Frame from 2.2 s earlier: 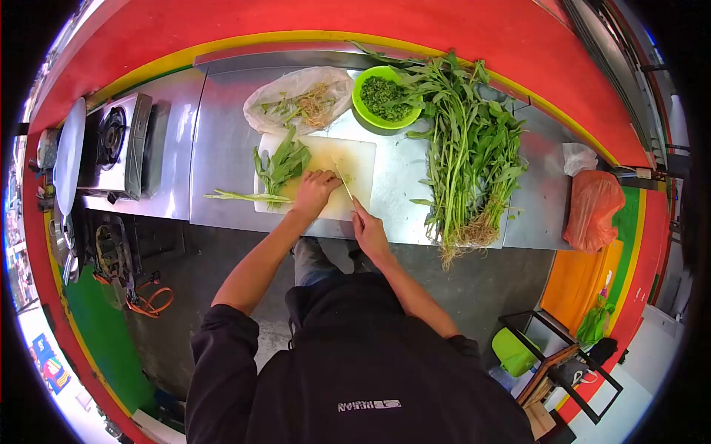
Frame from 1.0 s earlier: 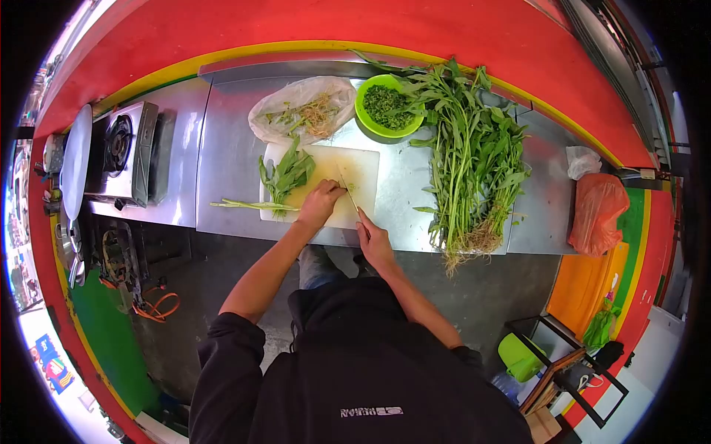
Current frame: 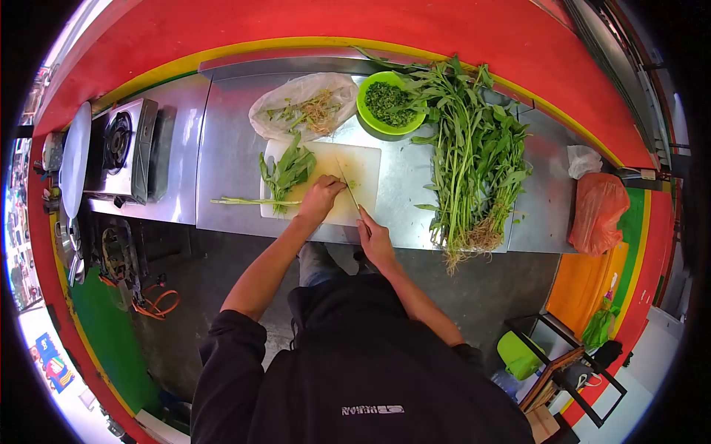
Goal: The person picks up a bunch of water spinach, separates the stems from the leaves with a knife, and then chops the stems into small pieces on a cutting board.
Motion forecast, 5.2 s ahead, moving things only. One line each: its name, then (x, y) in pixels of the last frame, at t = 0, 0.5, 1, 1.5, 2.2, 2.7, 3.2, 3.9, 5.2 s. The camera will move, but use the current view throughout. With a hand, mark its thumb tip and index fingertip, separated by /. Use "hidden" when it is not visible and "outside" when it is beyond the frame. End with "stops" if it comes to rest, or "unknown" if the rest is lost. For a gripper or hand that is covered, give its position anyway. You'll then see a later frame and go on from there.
right hand: (359, 220)/(360, 203) (365, 217)/(366, 201) (366, 218)/(367, 205) (362, 229)/(366, 214) (363, 235)/(366, 219) (363, 237)/(366, 224) (361, 231)/(362, 216) (359, 227)/(361, 211) (355, 221)/(357, 205)

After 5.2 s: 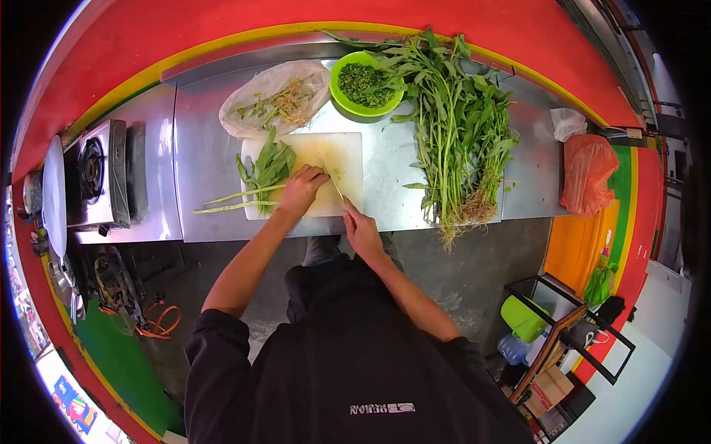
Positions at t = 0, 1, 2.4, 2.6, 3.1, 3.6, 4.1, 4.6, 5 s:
kitchen knife: (338, 190) (336, 181) stops

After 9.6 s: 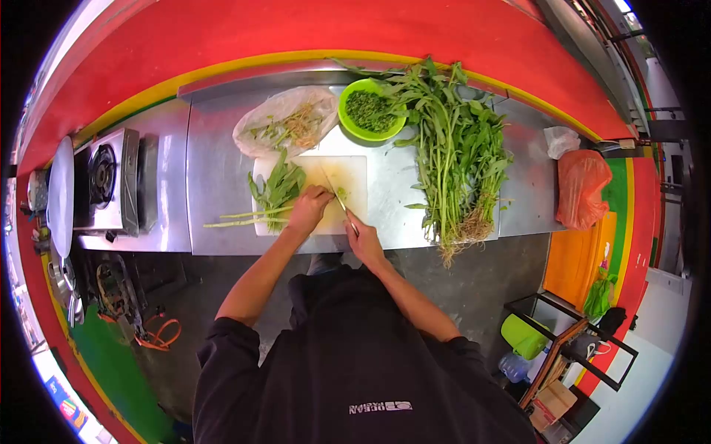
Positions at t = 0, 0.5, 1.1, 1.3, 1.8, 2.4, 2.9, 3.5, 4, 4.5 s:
kitchen knife: (339, 200) (339, 200) (347, 209) (348, 211) (348, 213) (349, 219) (347, 214) (351, 215) (347, 216) (351, 212)
left hand: (328, 198)/(332, 193) (327, 201)/(341, 188) (326, 198)/(340, 191) (325, 196)/(341, 185) (326, 193)/(337, 188) (325, 204)/(344, 199) (328, 194)/(335, 183) (331, 195)/(330, 170) (327, 197)/(329, 193) (324, 199)/(326, 194)
right hand: (346, 220)/(346, 205) (349, 222)/(350, 209) (352, 226)/(354, 214) (355, 228)/(356, 215) (352, 230)/(354, 216) (353, 238)/(357, 225) (355, 238)/(359, 223) (363, 240)/(366, 224) (363, 249)/(363, 232) (365, 242)/(365, 229)

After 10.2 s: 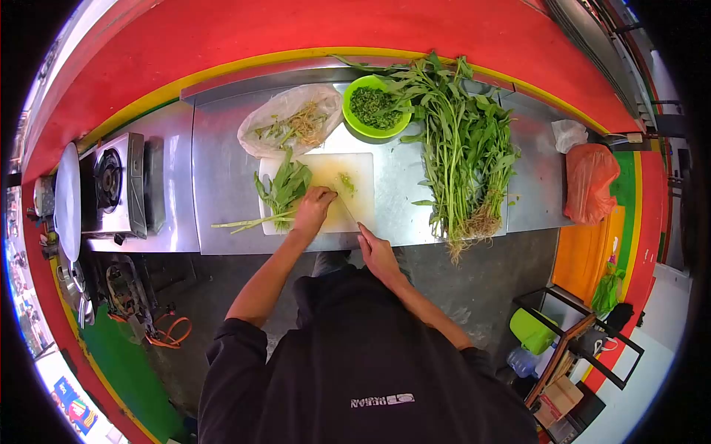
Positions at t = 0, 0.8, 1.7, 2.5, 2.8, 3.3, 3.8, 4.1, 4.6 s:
right hand: (359, 235)/(358, 221) (358, 232)/(357, 218) (354, 226)/(355, 212) (357, 230)/(357, 215) (354, 227)/(355, 213) stops

